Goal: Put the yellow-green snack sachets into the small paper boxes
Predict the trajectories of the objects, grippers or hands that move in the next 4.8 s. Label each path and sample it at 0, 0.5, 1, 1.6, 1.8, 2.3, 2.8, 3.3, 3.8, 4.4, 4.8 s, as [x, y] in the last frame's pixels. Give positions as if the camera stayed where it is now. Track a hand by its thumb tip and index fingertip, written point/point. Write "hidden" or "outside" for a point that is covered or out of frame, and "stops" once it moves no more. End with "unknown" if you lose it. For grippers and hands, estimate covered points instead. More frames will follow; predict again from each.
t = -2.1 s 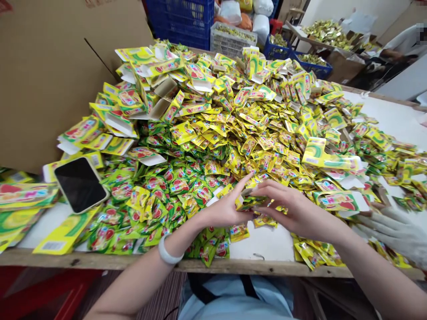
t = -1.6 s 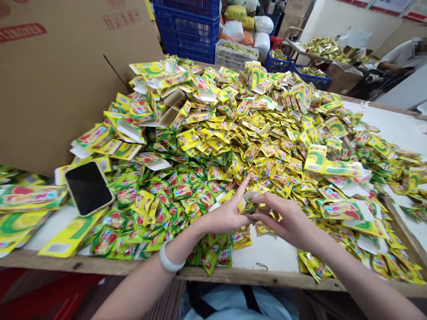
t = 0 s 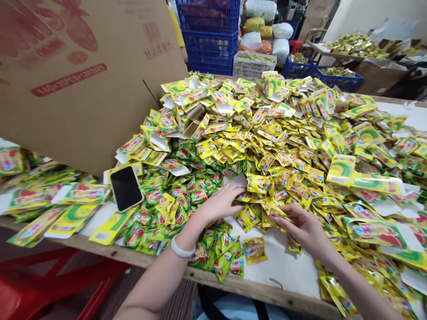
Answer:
small yellow paper box: [201, 127] [201, 127] [201, 127] [200, 124] [230, 145] [262, 213] [258, 217] [255, 217] [297, 189] [341, 160] [341, 160]
bunch of yellow-green snack sachets: [275, 212] [279, 200] [263, 186] [278, 191] [279, 197] [270, 231] [272, 214] hidden hidden hidden hidden
left hand: [241, 205]/[247, 195] [239, 165]/[239, 166] [272, 192]/[266, 189] [202, 139]/[194, 124] [218, 149]/[215, 146] [273, 235]/[269, 225] [279, 244]/[275, 224] [266, 239]/[269, 198] unknown
right hand: [275, 221]/[276, 216] [278, 209]/[279, 198] [262, 202]/[268, 183] [278, 202]/[270, 199] [277, 207]/[268, 192] [275, 230]/[262, 228] [272, 218]/[264, 216] [272, 226]/[263, 233] unknown

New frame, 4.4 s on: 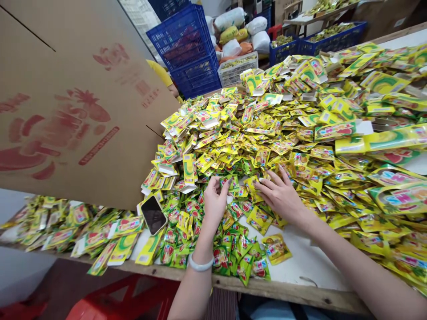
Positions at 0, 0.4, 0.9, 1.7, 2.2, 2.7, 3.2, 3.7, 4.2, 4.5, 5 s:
small yellow paper box: [189, 169] [189, 169] [189, 169] [233, 182] [235, 184] [266, 205] [263, 209] [358, 140] [351, 146] stops
bunch of yellow-green snack sachets: hidden [252, 189] [256, 188] [270, 197] [277, 190] [276, 200] hidden hidden hidden hidden hidden
left hand: [230, 180]/[225, 184] [235, 180]/[232, 189] [254, 190]/[253, 202] [226, 194]/[226, 189] [239, 181]/[243, 171] [283, 222]/[277, 213] [276, 233]/[274, 207] [237, 199]/[245, 179] [232, 183]/[232, 190] [232, 181]/[226, 189] [228, 179]/[227, 180]
right hand: [261, 192]/[254, 186] [261, 193]/[256, 195] [260, 196]/[256, 183] [268, 205]/[261, 199] [278, 193]/[271, 190] [278, 202]/[269, 204] [269, 211]/[271, 224] [342, 158]/[352, 143] unknown

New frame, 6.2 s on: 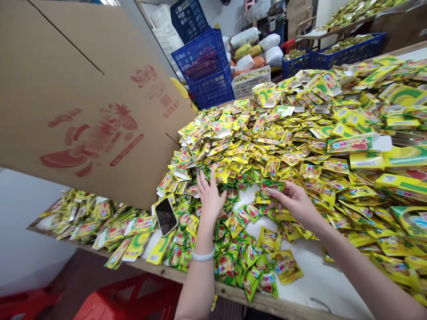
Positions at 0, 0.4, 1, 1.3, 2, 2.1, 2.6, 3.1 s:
small yellow paper box: [192, 190] [194, 191] [247, 184] [233, 198] [257, 216] [269, 225] [324, 317] outside
bunch of yellow-green snack sachets: [272, 189] [269, 191] [264, 197] [260, 204] [268, 213] hidden hidden hidden
left hand: [225, 191]/[212, 172] [192, 204]/[192, 188] [257, 188]/[252, 176] [240, 190]/[242, 186] [275, 230]/[273, 216] [285, 244]/[286, 229] outside/[345, 311] [329, 307]/[318, 237]
right hand: [266, 191]/[269, 194] [266, 192]/[269, 193] [264, 206]/[254, 199] [264, 207]/[253, 208] [276, 219]/[261, 212] [281, 232]/[269, 227] outside outside

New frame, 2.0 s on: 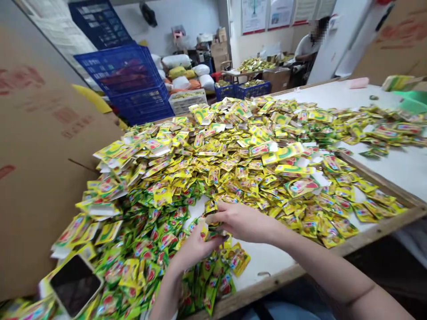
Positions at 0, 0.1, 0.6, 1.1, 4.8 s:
small yellow paper box: [207, 228] [220, 238] outside [340, 276] hidden
left hand: [224, 236]/[222, 223] [232, 244]/[232, 230] [276, 307]/[273, 272] [266, 277]/[251, 225] [200, 200]/[173, 190]
right hand: [222, 225]/[209, 224] [227, 234]/[217, 234] [269, 286]/[275, 288] [319, 229]/[309, 221] unknown

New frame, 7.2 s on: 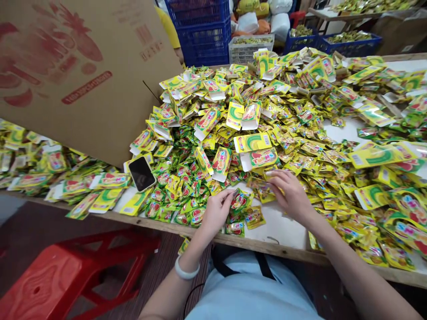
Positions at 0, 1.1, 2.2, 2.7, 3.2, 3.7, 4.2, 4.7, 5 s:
small yellow paper box: [203, 160] hidden hidden [254, 224] [264, 240] [375, 185] stops
bunch of yellow-green snack sachets: [268, 176] [271, 203] [268, 215] [265, 220] hidden hidden hidden hidden hidden
bunch of yellow-green snack sachets: hidden hidden hidden hidden hidden hidden [257, 194] [251, 198] [274, 203]
right hand: [269, 187]/[261, 188] [273, 213]/[265, 211] [270, 224]/[260, 217] [275, 223]/[263, 225] [274, 257]/[261, 255] [272, 214]/[273, 204] [264, 207]/[269, 205] [259, 205]/[259, 191] [268, 207]/[262, 203]

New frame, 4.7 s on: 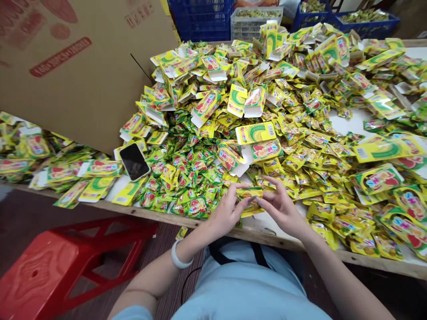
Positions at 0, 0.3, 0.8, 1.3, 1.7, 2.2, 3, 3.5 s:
small yellow paper box: [256, 132] [256, 132] [246, 142] [250, 198] [255, 218] [264, 232] [268, 231] [414, 192]
bunch of yellow-green snack sachets: [250, 192] [274, 197] [291, 193] [295, 207] [271, 210] [276, 228] hidden hidden
left hand: [251, 199]/[249, 188] [261, 187]/[260, 164] [243, 144]/[253, 138] [267, 208]/[269, 201] [277, 244]/[269, 230] [277, 256]/[281, 224] [282, 267]/[281, 210] [235, 214]/[240, 201]
right hand: [259, 200]/[259, 184] [268, 202]/[262, 197] [295, 201]/[283, 195] [287, 214]/[278, 214] [274, 212]/[264, 211] [286, 232]/[281, 239] [281, 241]/[273, 246] [287, 206]/[275, 191]

